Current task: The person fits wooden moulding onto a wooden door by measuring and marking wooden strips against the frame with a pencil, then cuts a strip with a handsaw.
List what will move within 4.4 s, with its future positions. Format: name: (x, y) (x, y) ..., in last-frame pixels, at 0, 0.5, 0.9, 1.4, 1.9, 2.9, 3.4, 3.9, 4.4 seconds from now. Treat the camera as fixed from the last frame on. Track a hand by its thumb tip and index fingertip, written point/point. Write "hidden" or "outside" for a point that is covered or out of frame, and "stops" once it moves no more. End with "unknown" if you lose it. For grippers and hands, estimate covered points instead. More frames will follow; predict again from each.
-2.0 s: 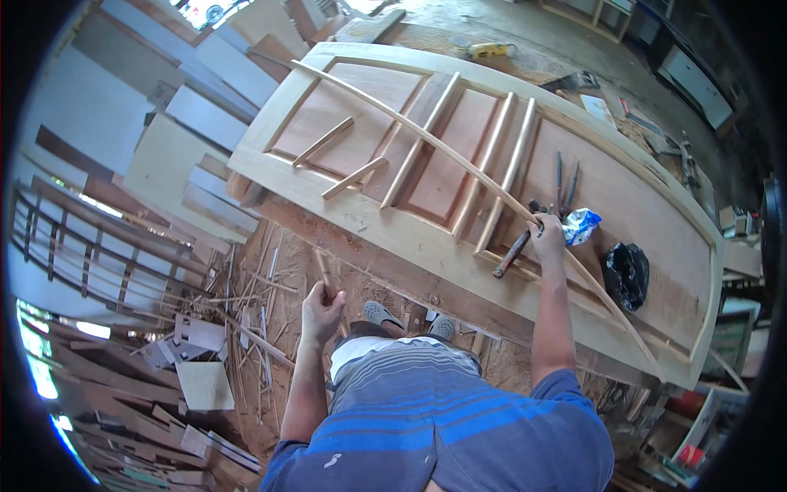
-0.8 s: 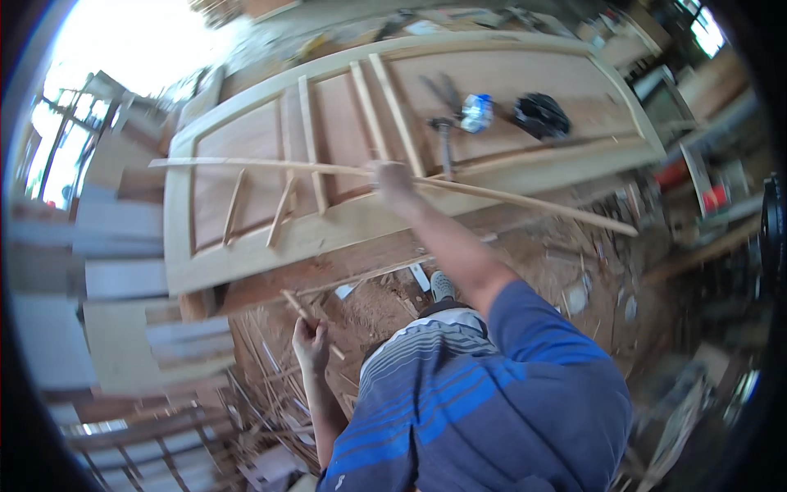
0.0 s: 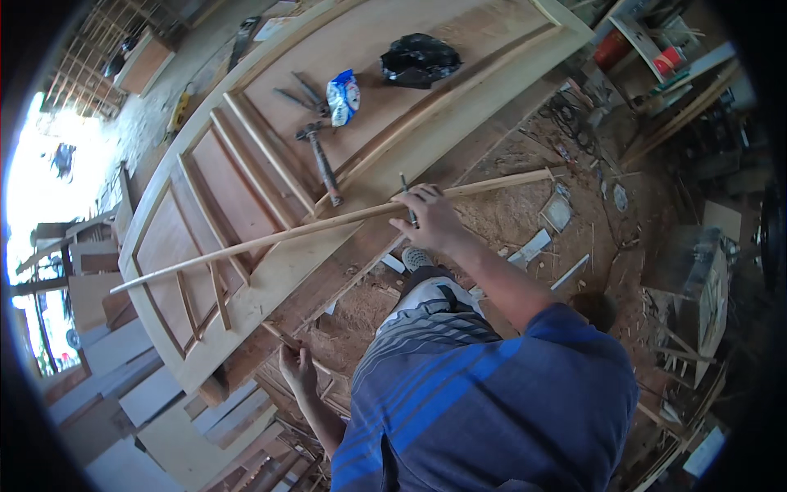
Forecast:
long wooden moulding strip: (338, 221) (352, 216) (298, 218) (258, 230) (251, 241) (241, 278) (231, 293) (204, 336) (215, 330)
short mitred wooden strip: (299, 352) (298, 305) (298, 308) (295, 330) (291, 348) (218, 319) (195, 345) (166, 376) (174, 372)
dark pencil: (408, 199) (412, 177) (408, 166) (357, 197) hidden hidden hidden (419, 298) (417, 296)
left hand: (302, 345)/(299, 343) (303, 308)/(297, 300) (316, 316)/(309, 314) (322, 333)/(318, 336) (316, 338)/(314, 338) (231, 290)/(240, 292) (207, 315)/(214, 310) (178, 351)/(180, 346) (190, 345)/(198, 337)
right hand: (399, 217)/(399, 201) (418, 207)/(411, 199) (408, 193)/(403, 179) (347, 204)/(336, 191) (290, 233)/(284, 225) (504, 291)/(498, 278) (470, 298)/(470, 288) (417, 310)/(416, 301) (414, 303)/(413, 290)

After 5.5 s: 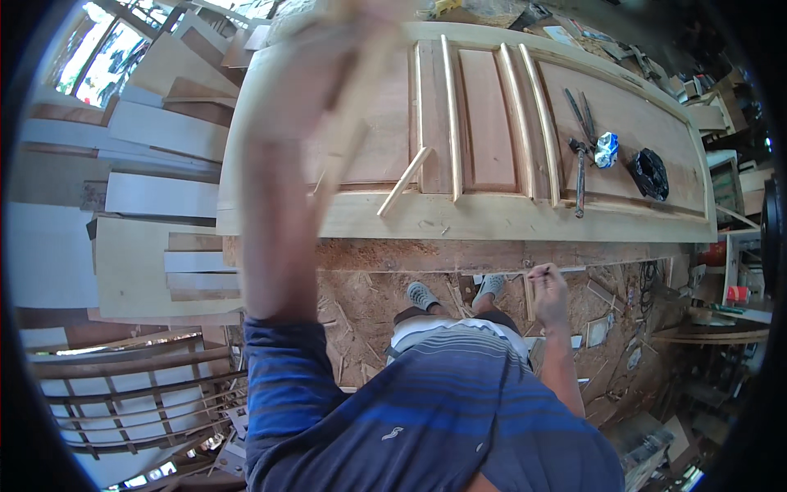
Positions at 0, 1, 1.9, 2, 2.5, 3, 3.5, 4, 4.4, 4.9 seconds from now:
long wooden moulding strip: (363, 86) (485, 235) (510, 230) (512, 230) (526, 231) (501, 224) (503, 225) (473, 221) (445, 222) (438, 219)
short mitred wooden strip: hidden (502, 226) (487, 192) stops
dark pencil: (537, 276) (590, 249) (584, 232) (587, 233) (637, 236) (623, 240) (636, 238) (645, 239) (651, 239) (560, 177)
left hand: (367, 59)/(369, 49) (515, 244)/(492, 235) (473, 204)/(482, 186) (475, 204)/(483, 184) (482, 233)/(485, 228) (411, 224)/(412, 221) (387, 230)/(396, 218) (414, 230)/(424, 214) (443, 235)/(451, 217) (473, 228)/(479, 211)
right hand: (536, 270)/(532, 274) (586, 237)/(581, 247) (572, 224)/(568, 248) (576, 224)/(572, 247) (625, 228)/(619, 238) (607, 229)/(600, 242) (631, 226)/(636, 231) (638, 228)/(634, 229) (645, 228)/(646, 233) (554, 180)/(553, 175)

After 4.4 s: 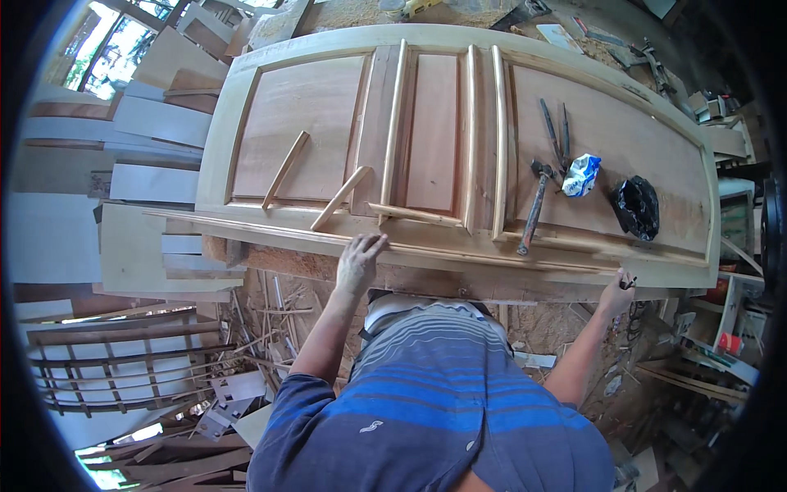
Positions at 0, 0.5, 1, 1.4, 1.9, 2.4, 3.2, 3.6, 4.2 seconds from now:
dark pencil: (628, 283) (503, 208) (456, 182) (437, 173) (437, 173) (437, 173) (437, 173) (437, 173) (471, 216)
dark-bladed handsaw: (521, 14) (521, 14) (521, 14) (521, 14) (521, 14) (525, 15) (468, 67) (456, 96) (463, 115)
left hand: (375, 253)/(385, 236) (402, 251)/(409, 234) (430, 244)/(434, 218) (428, 245)/(432, 219) (424, 258)/(429, 237) (426, 260)/(432, 241) (424, 238)/(431, 220) (412, 220)/(420, 204) (421, 235)/(420, 219)
right hand: (624, 268)/(627, 273) (500, 209)/(502, 202) (462, 194)/(461, 179) (454, 143)/(457, 137) (498, 34)/(508, 37) (494, 37)/(510, 41) (468, 141)/(466, 145) (470, 177)/(479, 173) (472, 206)/(474, 194)

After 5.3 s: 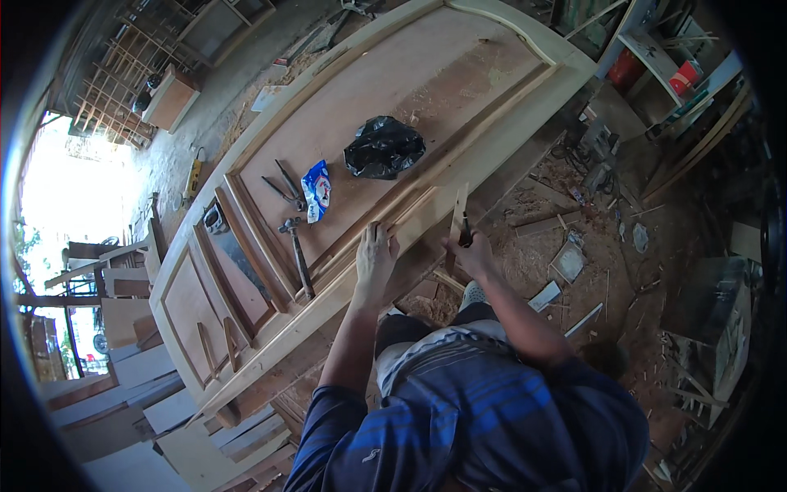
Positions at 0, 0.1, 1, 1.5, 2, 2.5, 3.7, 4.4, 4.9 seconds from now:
short mitred wooden strip: (456, 225) (444, 226) (424, 215) (421, 220) (418, 220) (412, 223) (399, 228) (402, 226) (415, 218)
dark pencil: (466, 230) (453, 227) (461, 179) (448, 191) (438, 198) (439, 192) (425, 180) (376, 229) (379, 227)
left hand: (393, 236)/(389, 226) (395, 236)/(390, 225) (405, 245)/(397, 227) (398, 248)/(396, 238) (391, 252)/(390, 241) (386, 257)/(382, 249) (378, 261)/(374, 257) stops
right hand: (443, 240)/(456, 240) (433, 236)/(449, 238) (456, 198)/(452, 189) (449, 206)/(444, 200) (447, 207)/(435, 202) (449, 201)/(437, 197) (424, 184)/(425, 184) (370, 237)/(384, 246) (373, 238)/(386, 246)

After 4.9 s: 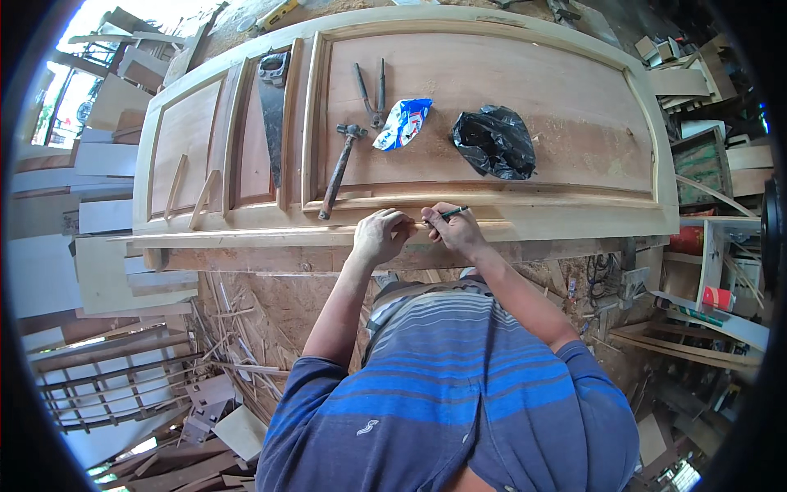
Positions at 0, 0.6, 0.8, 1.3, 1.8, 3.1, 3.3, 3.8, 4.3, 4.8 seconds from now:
long wooden moulding strip: (307, 232) (305, 231) (303, 232) (298, 233) (300, 228) (287, 228) (285, 222) (262, 227) (244, 226) (216, 229)
short mitred wooden strip: (473, 225) (471, 224) (450, 224) (515, 219) (545, 168) (549, 188) stops
dark pencil: (448, 214) (447, 213) (475, 222) (539, 239) (554, 178) (443, 184) (422, 186) stops
dark-bladed handsaw: (273, 113) (273, 113) (273, 113) (273, 113) (273, 113) (270, 94) (286, 107) (398, 185) (354, 239) (278, 161)
left hand: (410, 230)/(408, 222) (410, 231)/(409, 222) (413, 230)/(410, 224) (413, 230)/(409, 223) (413, 228)/(414, 214) (436, 220)/(441, 208) (434, 228)/(441, 208) (362, 262)/(365, 251) (238, 261)/(237, 255) (208, 233)/(209, 225)
right hand: (425, 210)/(427, 224) (423, 209)/(427, 223) (450, 208)/(449, 211) (540, 234)/(536, 215) (557, 179)/(556, 160) (281, 131)/(297, 136) (310, 155)/(327, 163) (407, 294)/(426, 307) (360, 310)/(375, 322) (281, 226)/(294, 241)

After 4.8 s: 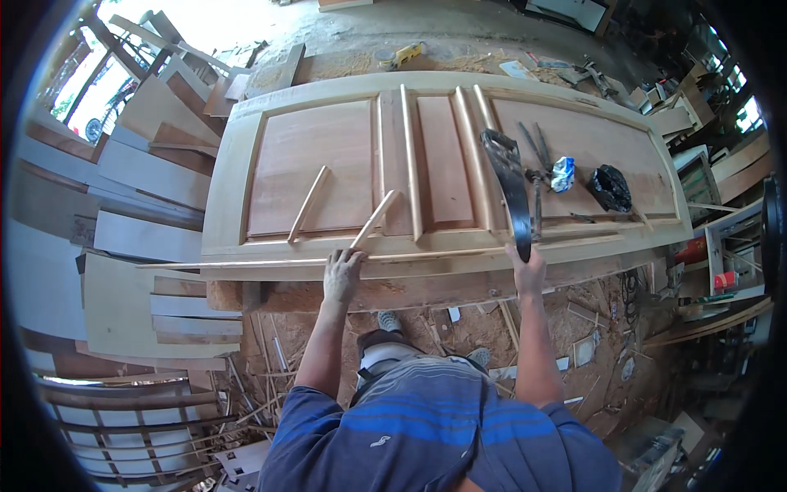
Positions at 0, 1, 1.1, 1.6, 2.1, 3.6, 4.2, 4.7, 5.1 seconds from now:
long wooden moulding strip: (375, 258) (336, 253) (357, 250) (394, 249) (391, 245) (393, 251) (377, 245) (406, 240) (406, 240)
dark-bladed handsaw: (512, 187) (449, 157) (449, 157) (449, 157) (449, 157) (449, 157) (449, 150) (448, 147) (429, 162)
short mitred wooden strip: (374, 219) (365, 222) (365, 202) (513, 289) (471, 285) (480, 257) stops
left hand: (360, 263)/(363, 254) (307, 269)/(309, 255) (335, 267)/(339, 255) (409, 260)/(413, 250) (363, 256)/(366, 248) (348, 264)/(349, 259) (348, 266)/(348, 260) (362, 249)/(362, 242) (423, 183)/(449, 183)
right hand: (508, 245)/(516, 260) (392, 208)/(383, 201) (395, 209)/(389, 202) (500, 310)/(509, 308) (464, 306)/(471, 303) (481, 277)/(487, 278) (447, 205)/(464, 201) (445, 187)/(446, 201) (443, 266)/(432, 287)

